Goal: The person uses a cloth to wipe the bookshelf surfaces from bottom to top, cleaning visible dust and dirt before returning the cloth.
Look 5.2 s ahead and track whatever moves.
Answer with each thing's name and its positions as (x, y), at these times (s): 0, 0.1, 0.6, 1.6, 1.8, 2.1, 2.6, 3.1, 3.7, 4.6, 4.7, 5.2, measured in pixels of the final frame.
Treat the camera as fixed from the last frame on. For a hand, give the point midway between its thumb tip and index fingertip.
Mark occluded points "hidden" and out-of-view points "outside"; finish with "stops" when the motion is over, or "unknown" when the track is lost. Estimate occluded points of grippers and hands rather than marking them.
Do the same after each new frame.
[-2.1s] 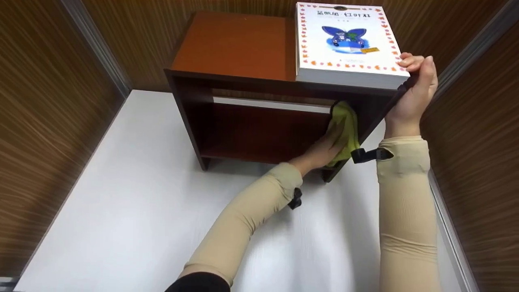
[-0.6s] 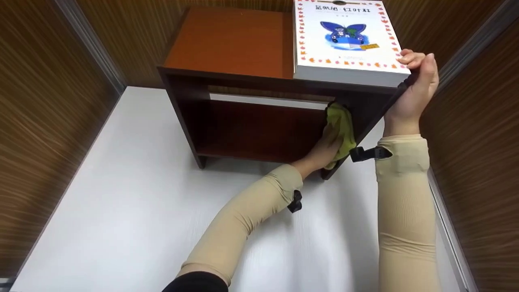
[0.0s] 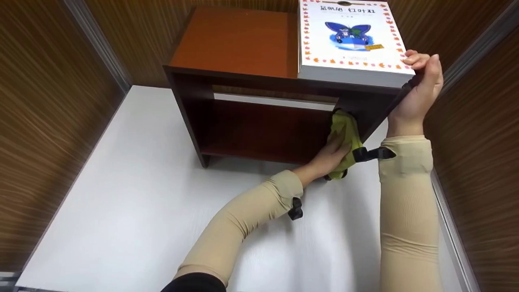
yellow-green cleaning cloth with black trim: (345, 142) (345, 142) (361, 121) (345, 131) (343, 134) (344, 132) (365, 117) (367, 112) (341, 129) (356, 110) (355, 111) (342, 123)
left hand: (352, 133) (353, 134) (369, 114) (353, 114) (350, 120) (352, 117) (374, 98) (378, 90) (350, 115) (367, 95) (367, 94) (351, 110)

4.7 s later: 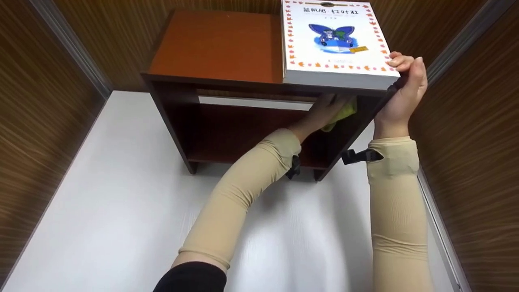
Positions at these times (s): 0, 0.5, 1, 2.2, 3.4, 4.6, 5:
yellow-green cleaning cloth with black trim: (342, 112) (329, 124) (342, 115) (333, 133) (365, 114) (285, 121) (262, 134)
left hand: (353, 95) (338, 111) (350, 102) (340, 122) (367, 92) (296, 128) (284, 140)

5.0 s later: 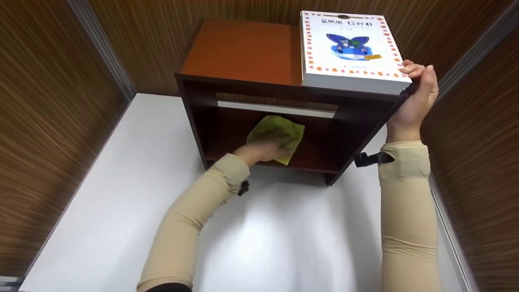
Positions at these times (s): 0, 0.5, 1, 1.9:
yellow-green cleaning cloth with black trim: (277, 136) (273, 138) (270, 137) (266, 136)
left hand: (298, 142) (245, 78) (229, 58) (233, 57)

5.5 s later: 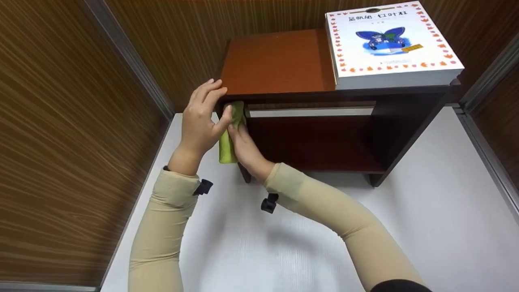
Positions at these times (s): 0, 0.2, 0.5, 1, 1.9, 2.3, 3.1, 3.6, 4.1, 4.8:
yellow-green cleaning cloth with black trim: (230, 132) (227, 125) (227, 127) (233, 132) (231, 125) (240, 121) (243, 147) (242, 147) (229, 128) (243, 144)
left hand: (233, 97) (231, 96) (237, 85) (264, 69) unknown
right hand: (234, 119) (228, 113) (231, 106) (241, 111) (240, 99) (246, 97) (247, 133) (248, 133) (238, 106) (251, 130)

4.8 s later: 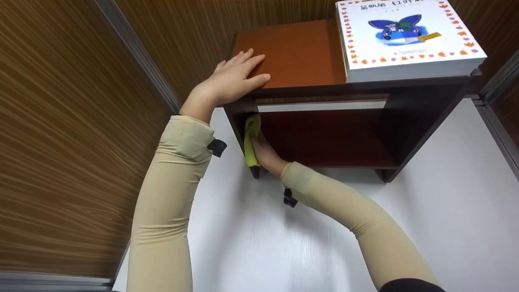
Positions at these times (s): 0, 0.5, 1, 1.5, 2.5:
yellow-green cleaning cloth with black trim: (251, 140) (249, 140) (241, 129) (239, 126) (249, 148)
right hand: (259, 125) (257, 127) (250, 112) (246, 109) (257, 134)

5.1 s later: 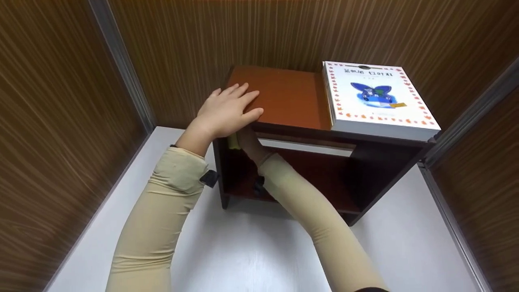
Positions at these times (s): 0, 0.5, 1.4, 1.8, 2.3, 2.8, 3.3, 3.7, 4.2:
yellow-green cleaning cloth with black trim: (234, 142) (233, 159) (234, 153) (234, 150) (232, 168) (225, 195) (244, 172) (279, 82) (289, 107)
right hand: (242, 111) (235, 143) unknown

